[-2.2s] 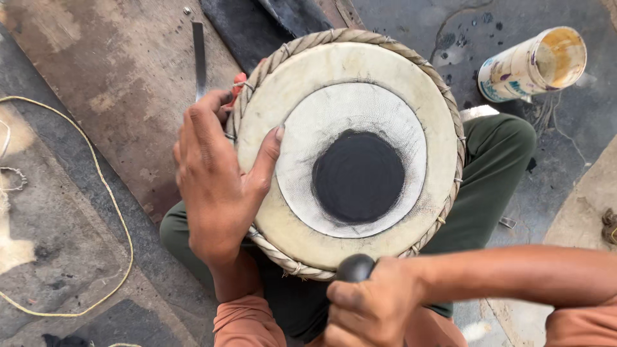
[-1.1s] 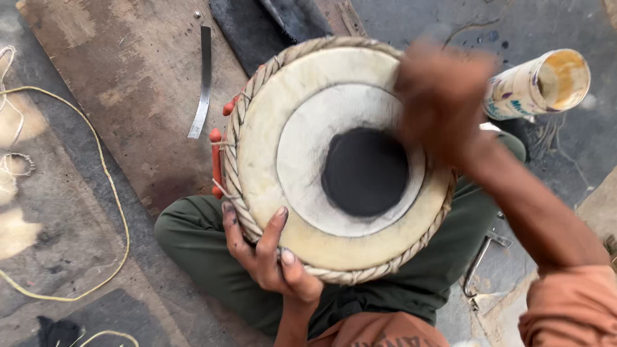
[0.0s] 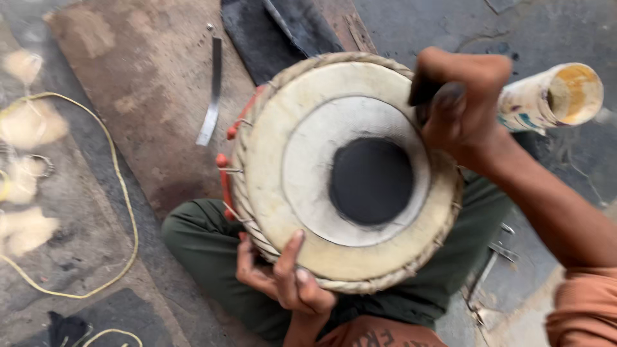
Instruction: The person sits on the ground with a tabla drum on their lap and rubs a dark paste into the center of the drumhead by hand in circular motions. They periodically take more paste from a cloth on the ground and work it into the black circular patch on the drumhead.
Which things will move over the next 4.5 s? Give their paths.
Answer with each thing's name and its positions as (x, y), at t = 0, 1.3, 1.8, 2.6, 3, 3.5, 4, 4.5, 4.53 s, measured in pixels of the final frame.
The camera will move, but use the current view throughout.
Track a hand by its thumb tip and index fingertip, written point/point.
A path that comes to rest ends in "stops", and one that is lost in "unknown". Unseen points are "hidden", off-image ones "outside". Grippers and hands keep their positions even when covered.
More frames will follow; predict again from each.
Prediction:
tabla drum: (345, 172) (324, 170) (321, 172) (317, 163) (321, 158) (321, 152) (325, 154) (322, 154) (320, 157)
left hand: (298, 269)/(293, 227) (317, 131)/(316, 134) (439, 188)/(442, 193) (403, 214)/(402, 217) (385, 205)/(383, 208) (340, 155)/(340, 158) (370, 187)/(367, 190) (379, 137)/(374, 141) (410, 170)/(404, 173)
right hand: (422, 173)/(403, 132) (395, 91)/(384, 64) (391, 81)/(381, 63) (389, 71)/(378, 60) (393, 83)/(388, 70) (392, 80)/(388, 67) (396, 81)/(393, 69) stops

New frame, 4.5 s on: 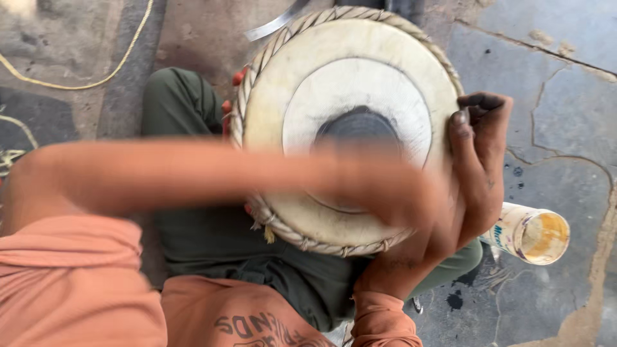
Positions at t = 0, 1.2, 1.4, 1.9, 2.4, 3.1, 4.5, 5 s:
tabla drum: (347, 130) (352, 134) (356, 136) (356, 138) (360, 131) (354, 134) (352, 134) (350, 137)
left hand: (416, 191)/(409, 190) (466, 180)/(455, 177) (443, 190)/(434, 186) (401, 137)/(390, 135) (395, 155)/(384, 152) (395, 173)/(383, 167) (420, 199)/(405, 189) (426, 89)/(407, 86)
right hand: (457, 117)/(462, 105) (462, 117)/(467, 110) (462, 115)/(467, 110) (466, 118)/(470, 116) (469, 118)/(472, 117) (467, 120)/(470, 120) (471, 120)/(474, 120) (473, 128)/(474, 125)

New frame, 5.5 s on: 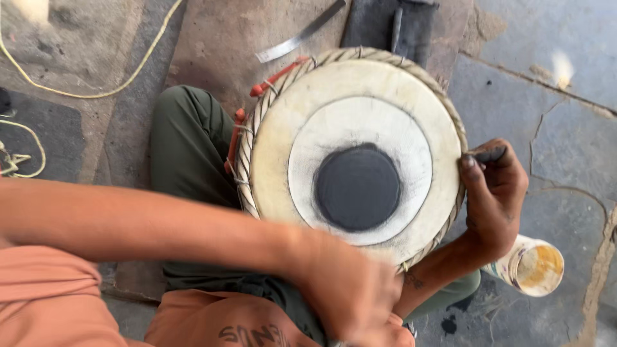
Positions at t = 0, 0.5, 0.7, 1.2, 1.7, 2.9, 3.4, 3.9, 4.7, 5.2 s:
tabla drum: (351, 162) (350, 162) (355, 161) (359, 162) (357, 160) (365, 160) (364, 160) (362, 165) (361, 171) (361, 171)
black polishing stone: hidden hidden hidden hidden (249, 46) (316, 208) (405, 283) (463, 331) (422, 321) (416, 329)
left hand: (390, 170)/(376, 161) (390, 134)/(374, 132) (398, 146)/(382, 145) (425, 210)/(410, 209) (252, 17)/(238, 26) (292, 188)/(275, 164) (259, 206)/(242, 169) (311, 241)/(350, 178) (373, 258)/(428, 213) (384, 227)/(435, 160)
right hand: (468, 160)/(473, 164) (468, 157)/(473, 163) (468, 162)/(478, 163) (466, 165)/(472, 172) (471, 178)/(478, 186) (313, 237)/(316, 186) (271, 216)/(285, 174) (453, 310)/(487, 315) (424, 302)/(426, 302) (424, 311)/(424, 310)

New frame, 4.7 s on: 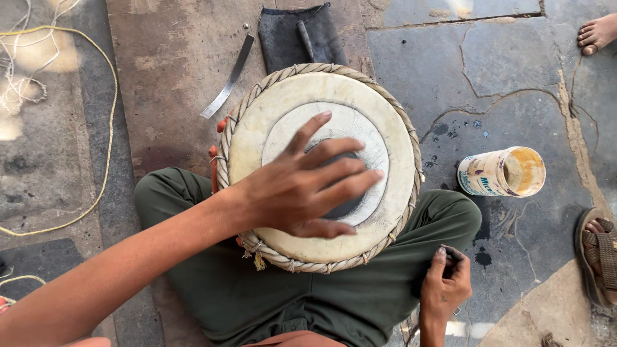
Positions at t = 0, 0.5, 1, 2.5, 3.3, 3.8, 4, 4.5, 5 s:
tabla drum: (319, 168) (319, 168) (318, 168) (325, 165) (343, 144) (333, 160) (335, 162) (332, 154) (340, 148)
black polishing stone: (447, 266) (446, 275) (428, 275) hidden (304, 294) hidden hidden hidden hidden
left hand: (364, 232)/(385, 174) (361, 204)/(370, 131) (365, 217)/(369, 145) (328, 273)/(284, 244) (344, 256)/(306, 231) (336, 264)/(286, 236) (339, 272)/(291, 248) (338, 267)/(272, 243) (346, 253)/(281, 230)
right hand: (440, 249)/(443, 249) (444, 257)/(445, 256) (417, 258)/(429, 256) (316, 152)/(310, 139) (359, 131)/(356, 117) (386, 88)/(388, 82) (332, 160)/(334, 152) (344, 146)/(348, 141) (370, 82)/(375, 85)

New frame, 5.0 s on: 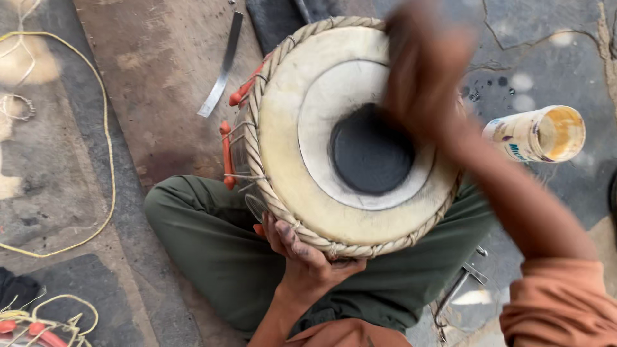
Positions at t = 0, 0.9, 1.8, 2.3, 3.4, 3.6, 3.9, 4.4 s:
tabla drum: (354, 137) (361, 151) (356, 147) (345, 162) (332, 148) (334, 144) (331, 137) (329, 142)
left hand: (370, 245)/(302, 239) (395, 264)/(345, 251) (396, 260)/(364, 253) (368, 259)/(335, 253) (384, 286)/(376, 202) (367, 240)/(372, 188) (322, 201)/(327, 174) (343, 180)/(342, 128)
right hand: (383, 56)/(389, 58) (404, 112)/(413, 119) (360, 100)/(367, 90) outside (477, 75)/(450, 75) stops

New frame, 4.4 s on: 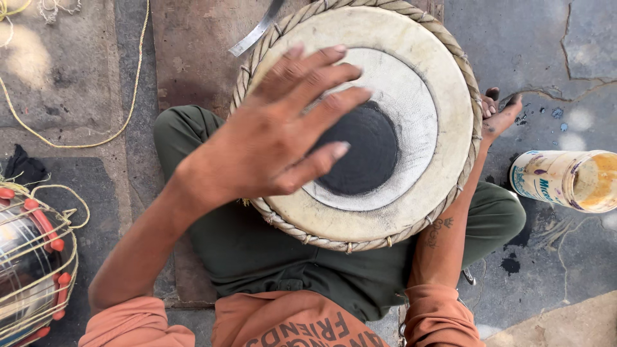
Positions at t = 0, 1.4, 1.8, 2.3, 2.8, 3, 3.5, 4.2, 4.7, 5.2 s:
tabla drum: (355, 123) (364, 125) (366, 126) (356, 132) (351, 132) (334, 141) (332, 152) (325, 155) stops
black polishing stone: hidden (282, 252) (276, 237) (565, 101) (359, 304) (538, 180) hidden hidden hidden hidden
left hand: (352, 145)/(367, 90) (340, 255)/(300, 201) (340, 239)/(263, 199) (330, 243)/(280, 177) (371, 217)/(397, 131) (368, 228)/(400, 143) (357, 245)/(379, 169) (357, 242)/(366, 162) (358, 243)/(359, 159) (364, 241)/(364, 160)
right hand: (532, 91)/(501, 88) (331, 197)/(323, 181) (311, 150)/(334, 129) outside/(611, 68) (361, 279)/(367, 278) (511, 170)/(514, 173) (368, 44)/(382, 18) (567, 57)/(596, 41) (452, 62)/(458, 17) (405, 29)/(394, 12)

